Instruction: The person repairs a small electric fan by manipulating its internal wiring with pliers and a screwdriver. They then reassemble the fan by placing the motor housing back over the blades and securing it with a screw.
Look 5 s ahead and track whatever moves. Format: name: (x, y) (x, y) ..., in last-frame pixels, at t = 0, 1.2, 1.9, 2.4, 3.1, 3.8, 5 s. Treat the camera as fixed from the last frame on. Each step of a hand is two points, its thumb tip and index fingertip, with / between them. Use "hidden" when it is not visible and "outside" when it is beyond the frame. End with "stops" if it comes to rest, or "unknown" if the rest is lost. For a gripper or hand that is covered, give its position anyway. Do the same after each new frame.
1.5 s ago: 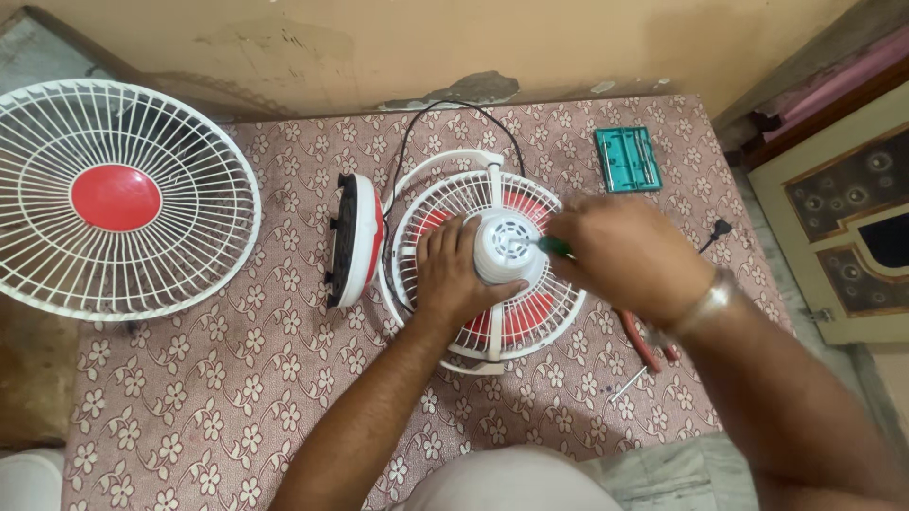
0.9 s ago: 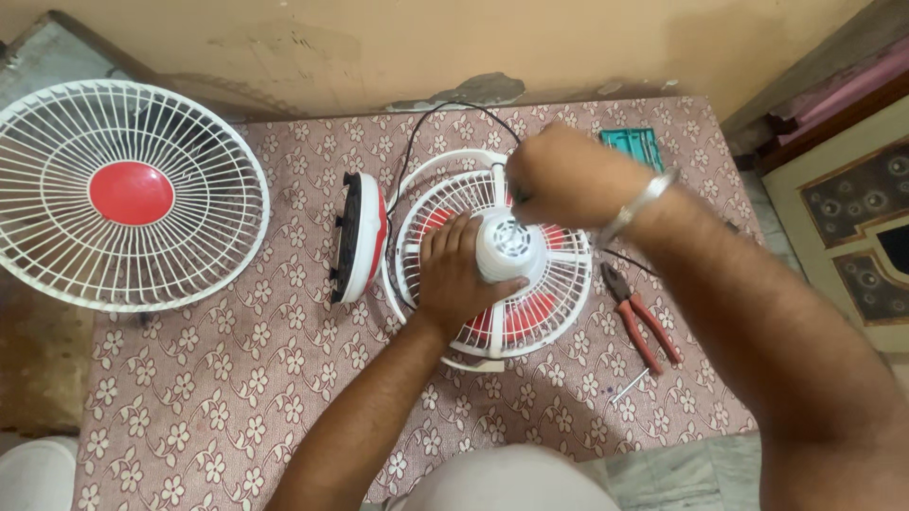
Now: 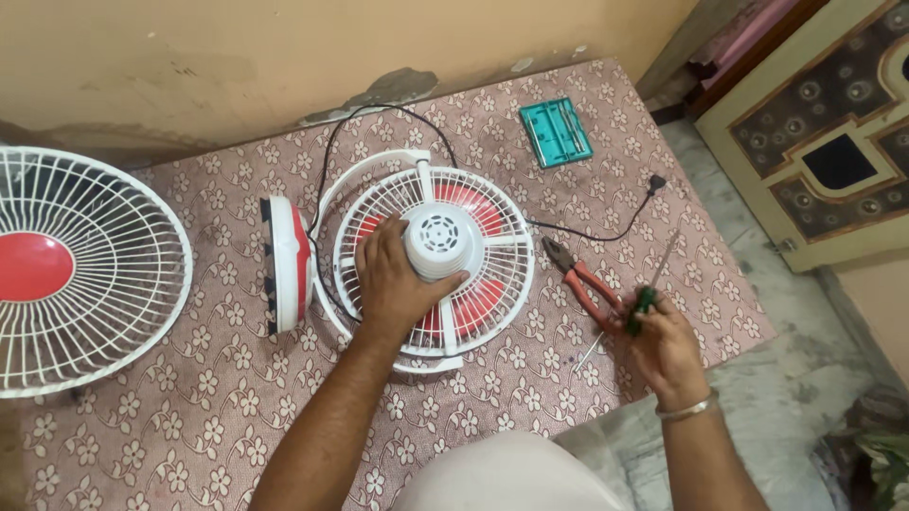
green-handled screwdriver: (649, 292) (505, 207) (472, 195) (463, 179) stops
left hand: (461, 278)/(399, 217) (464, 264)/(411, 195) (468, 258)/(414, 193) (470, 258)/(413, 194) (468, 255)/(413, 197) stops
right hand: (641, 312)/(635, 294) (472, 226)/(468, 216) (450, 218)/(450, 212) (444, 217)/(445, 194) (445, 215)/(447, 197) (451, 218)/(454, 195) (447, 209)/(449, 195)

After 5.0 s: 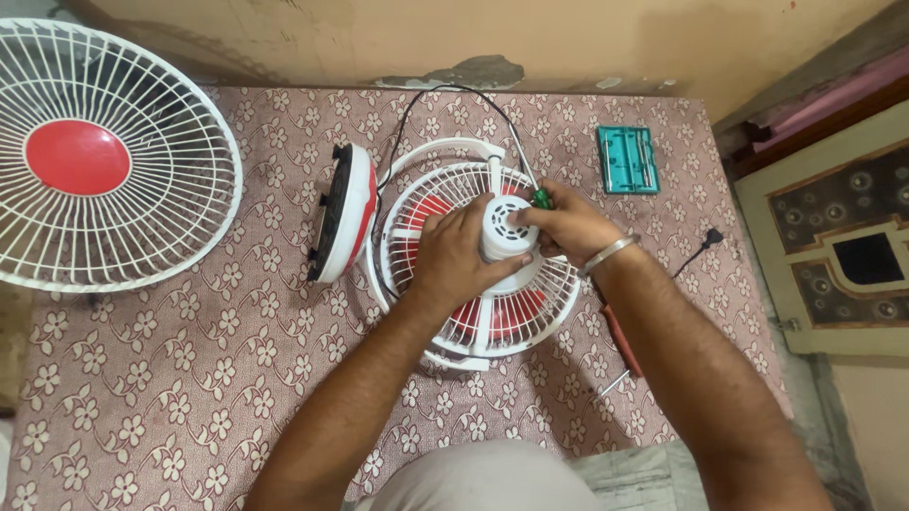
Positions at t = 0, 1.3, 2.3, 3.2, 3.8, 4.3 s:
green-handled screwdriver: (538, 192) (547, 223) (530, 226) (527, 231) (518, 250) (540, 222)
right hand: (515, 217)/(517, 202) (512, 239)/(521, 217) (526, 229)/(522, 214) (525, 239)/(514, 219) (518, 257)/(514, 229) (524, 229)/(517, 205)

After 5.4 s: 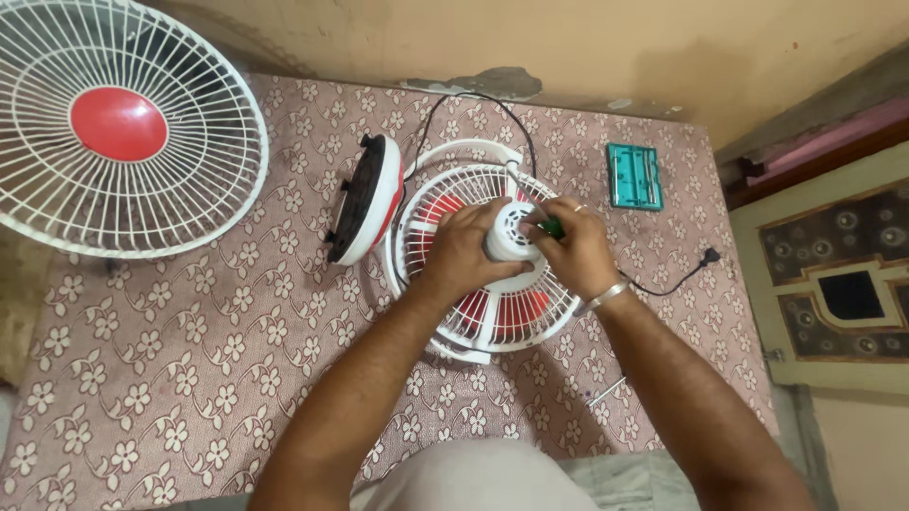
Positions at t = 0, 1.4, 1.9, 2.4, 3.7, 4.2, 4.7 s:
green-handled screwdriver: (548, 221) (611, 218) (597, 234) (572, 226) (548, 207) (547, 208) (599, 221)
right hand: (524, 231)/(527, 224) (570, 225)/(567, 223) (557, 242)/(549, 236) (539, 234)/(534, 224) (526, 227)/(526, 223) (524, 226)/(526, 226) (607, 235)/(613, 216)

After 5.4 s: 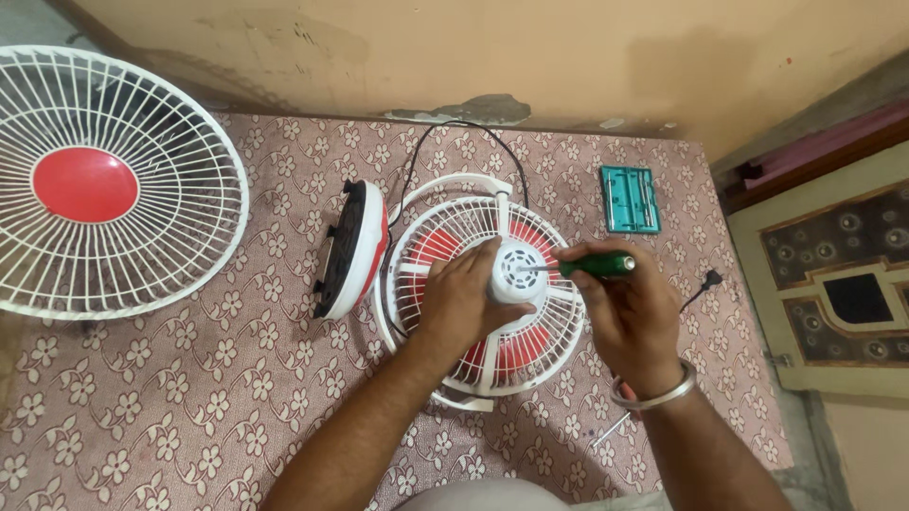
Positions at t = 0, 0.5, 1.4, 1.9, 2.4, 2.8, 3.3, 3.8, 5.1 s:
green-handled screwdriver: (575, 265) (559, 259) (544, 244) (545, 257) (532, 247) (539, 256) (546, 267) (586, 247) (547, 257)
white vented motor housing: (517, 273) (518, 274) (516, 291) (519, 294) (519, 292) (516, 284) (516, 273) (515, 270) (518, 294)
left hand: (531, 319)/(495, 235) (532, 318)/(495, 234) (524, 273)/(534, 260) (535, 275)/(541, 261) (525, 268)/(529, 268) (534, 296)/(545, 242) (534, 299)/(526, 231) (522, 307)/(532, 234) (531, 266)/(532, 255)
right hand: (580, 273)/(591, 245) (554, 275)/(555, 251) (526, 260)/(535, 225) (526, 265)/(530, 217) (509, 251)/(530, 222) (529, 273)/(532, 246) (523, 254)/(546, 255) (641, 232)/(582, 261) (526, 256)/(546, 239)

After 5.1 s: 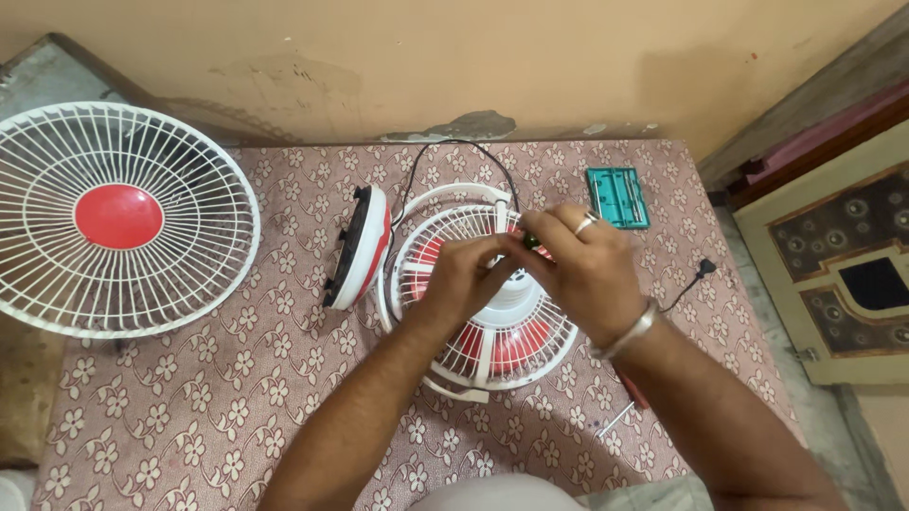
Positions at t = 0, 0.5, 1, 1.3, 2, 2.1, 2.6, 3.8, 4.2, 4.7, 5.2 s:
green-handled screwdriver: (530, 243) (531, 249) (518, 254) (532, 241) hidden hidden hidden (555, 256) hidden hidden hidden
left hand: (522, 258)/(523, 248) (521, 270)/(529, 252) (517, 268)/(523, 256) (521, 262)/(527, 250) (514, 278)/(512, 269) (518, 284)/(514, 259) (522, 306)/(515, 263) (537, 266)/(542, 263) (529, 317)/(528, 259) (525, 308)/(516, 235) (523, 311)/(523, 258)
right hand: (511, 243)/(527, 226) (539, 264)/(510, 229) (509, 270)/(493, 242) (507, 235)/(528, 220) (499, 235)/(510, 273) (481, 232)/(491, 271) (464, 263)/(484, 285) (560, 233)/(532, 242) (497, 204)/(506, 243) (521, 199)/(512, 211) (511, 217)/(517, 249)

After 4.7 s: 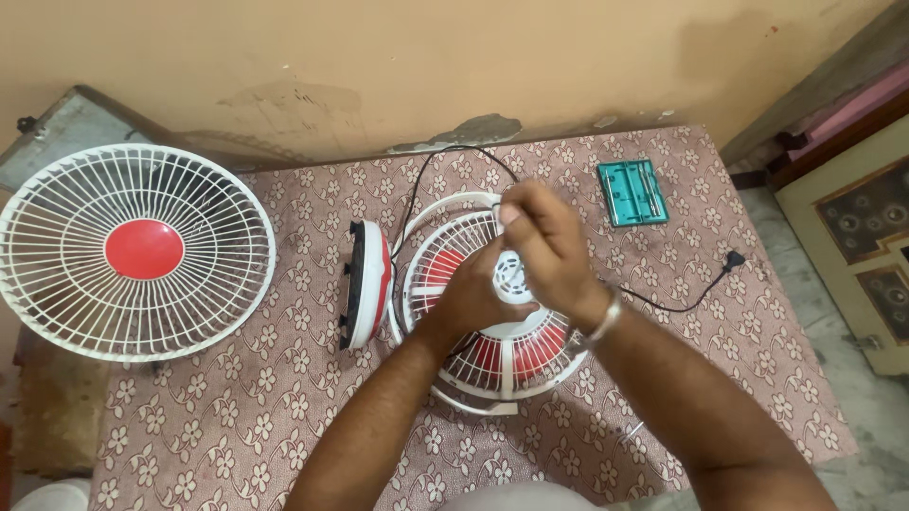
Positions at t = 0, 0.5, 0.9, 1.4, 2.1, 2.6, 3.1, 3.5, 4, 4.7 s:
green-handled screwdriver: hidden hidden hidden hidden (525, 260) (519, 271) hidden hidden hidden (537, 236)
white vented motor housing: (514, 280) (516, 285) (510, 286) (524, 297) (515, 286) (516, 294) (522, 292) (522, 294) (516, 294) (518, 283)
left hand: (535, 310)/(521, 237) (532, 313)/(529, 260) (537, 312)/(528, 241) (526, 312)/(512, 298) (535, 318)/(521, 242) (535, 320)/(532, 262) (543, 311)/(536, 258) stops
right hand: (508, 208)/(504, 219) (504, 224)/(514, 255) (488, 224)/(488, 233) (477, 283)/(493, 313) (547, 197)/(523, 220) (530, 268)/(505, 291) (504, 262)/(531, 280) (532, 239)/(543, 271) (531, 238)/(537, 274) (544, 214)/(525, 257)

